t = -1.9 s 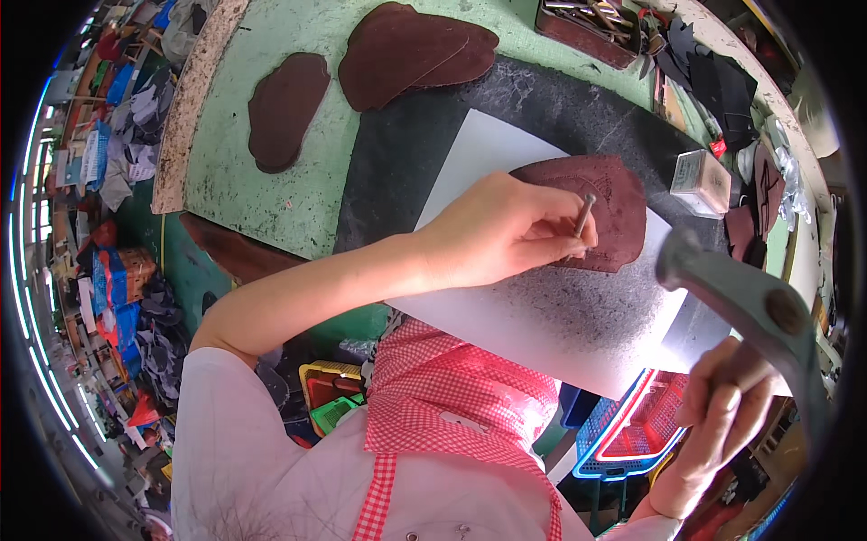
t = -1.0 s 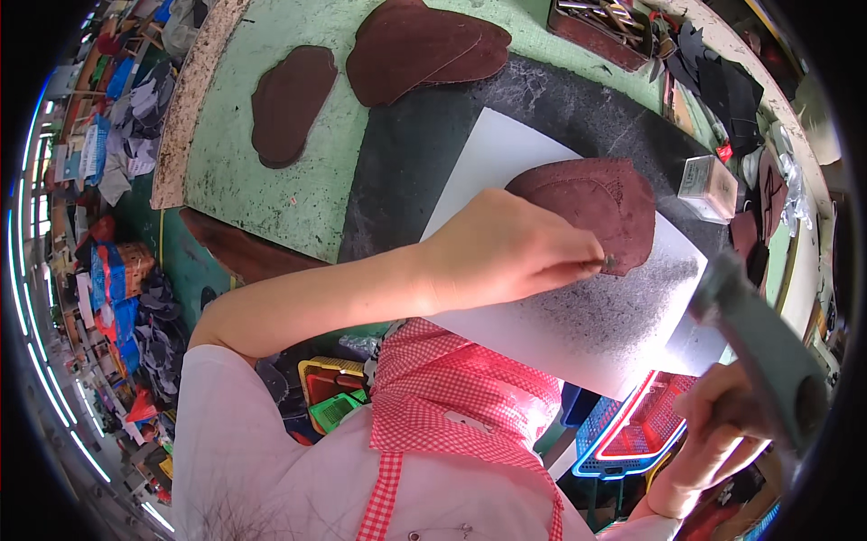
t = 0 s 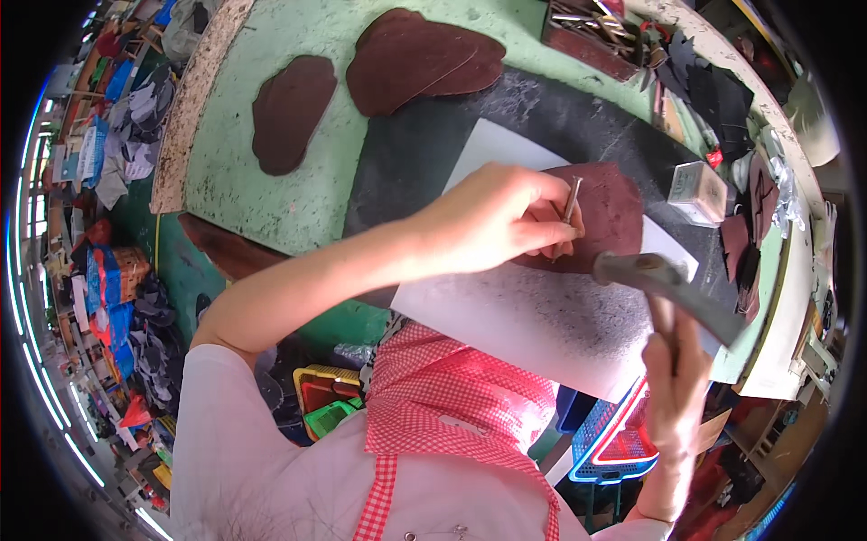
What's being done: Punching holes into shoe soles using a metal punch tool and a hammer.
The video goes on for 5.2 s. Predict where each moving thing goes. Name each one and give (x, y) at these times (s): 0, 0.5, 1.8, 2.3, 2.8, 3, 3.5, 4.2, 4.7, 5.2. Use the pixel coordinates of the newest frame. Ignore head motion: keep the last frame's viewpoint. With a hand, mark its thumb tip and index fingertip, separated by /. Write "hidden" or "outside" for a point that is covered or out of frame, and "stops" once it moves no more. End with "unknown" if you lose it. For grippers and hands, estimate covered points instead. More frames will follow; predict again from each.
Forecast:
metal hammer with wooden handle: (661, 284) (630, 297) (732, 303) (771, 328) (660, 288) (760, 306) (786, 319) (765, 324) (657, 236) (593, 168)
thin metal punch tool: (568, 214) hidden (559, 225) (559, 236) (551, 229) (548, 226) (540, 225) (530, 226) (504, 151) (605, 289)
left hand: (570, 232)/(573, 229) (711, 181)/(713, 178) (545, 256)/(553, 244) (537, 260)/(548, 249) (529, 262)/(536, 250) (530, 255)/(536, 243) (517, 252)/(521, 243) (506, 252)/(519, 243) (505, 170)/(512, 168) (590, 324)/(591, 315)
right hand: (653, 339)/(650, 300) (629, 344)/(631, 307) (701, 363)/(695, 309) (682, 366)/(686, 330) (670, 367)/(669, 311) (725, 378)/(696, 328) (772, 397)/(722, 361) (645, 395)/(632, 395) (630, 253)/(665, 248) (605, 192)/(602, 163)

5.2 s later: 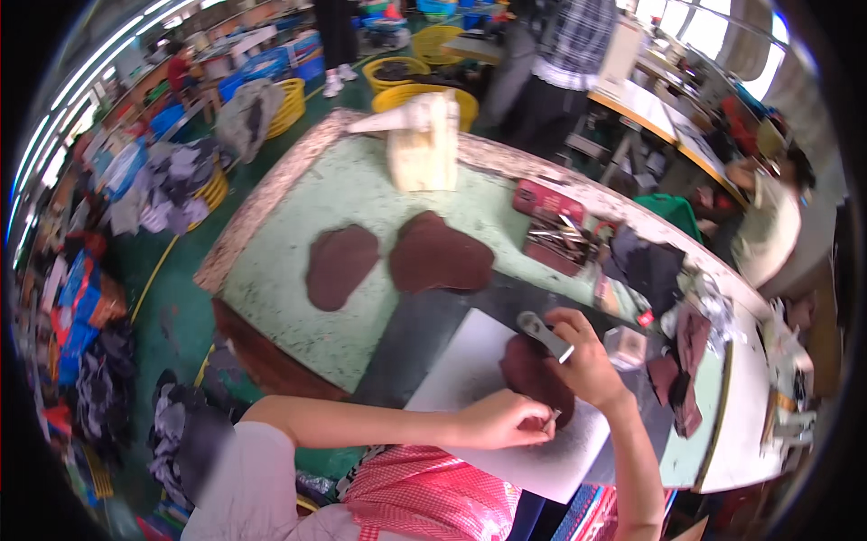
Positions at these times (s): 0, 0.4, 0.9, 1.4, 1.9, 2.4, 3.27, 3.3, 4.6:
metal hammer with wooden handle: (547, 338) (624, 429) (554, 390) (622, 467) (569, 468) (571, 467) (637, 433) (640, 426) (664, 440)
thin metal punch tool: (553, 417) (647, 310) (557, 311) (573, 381) (569, 389) (578, 371) hidden hidden (576, 397)
left hand: (542, 440)/(543, 435) (646, 323)/(644, 320) (562, 321)/(565, 317) (569, 400)/(577, 393) (567, 406)/(573, 400) (577, 386)/(583, 380) (567, 406)/(571, 402) stops
right hand: (554, 353)/(553, 335) (591, 443)/(608, 435) (554, 410)/(572, 385) (603, 486)/(605, 481) (562, 483)/(569, 476) (561, 483)/(571, 474) (631, 455)/(639, 434) (623, 455)/(637, 427) (646, 459)/(653, 439)

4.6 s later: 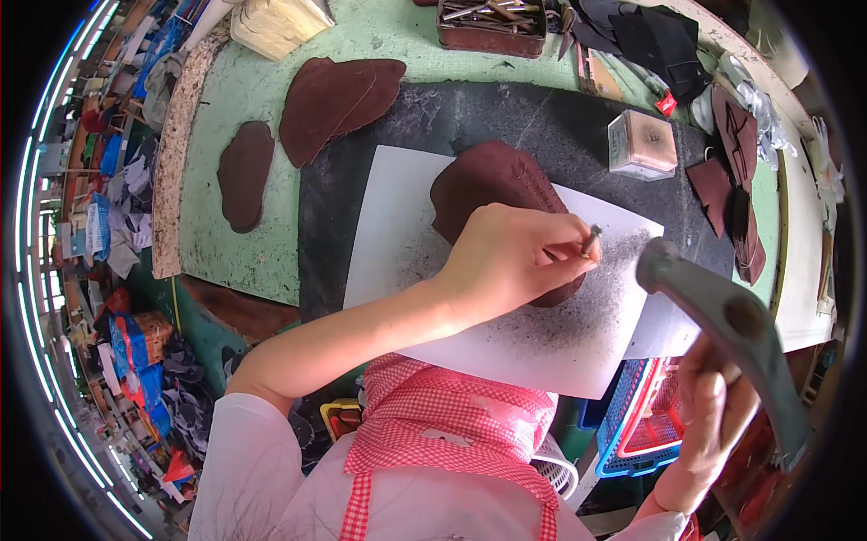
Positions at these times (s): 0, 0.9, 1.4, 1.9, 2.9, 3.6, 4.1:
metal hammer with wooden handle: (734, 327) (699, 308) (735, 327) (704, 320) (761, 399) (671, 335) (679, 331)
thin metal punch tool: (588, 243) (580, 228) (594, 247) (590, 249) (594, 276) (585, 252) (586, 269)
left hand: (584, 266)/(585, 249) (587, 249)/(591, 244) (591, 271)/(591, 260) (587, 277)/(592, 266) (575, 292)/(585, 279) (583, 278)/(588, 269) (575, 290)/(583, 275)
right hand: (708, 370)/(718, 315) (681, 357)/(683, 307) (710, 377)/(729, 316) (687, 368)/(686, 323) (688, 394)/(689, 367) (655, 371)/(651, 361) (663, 369)/(666, 348)

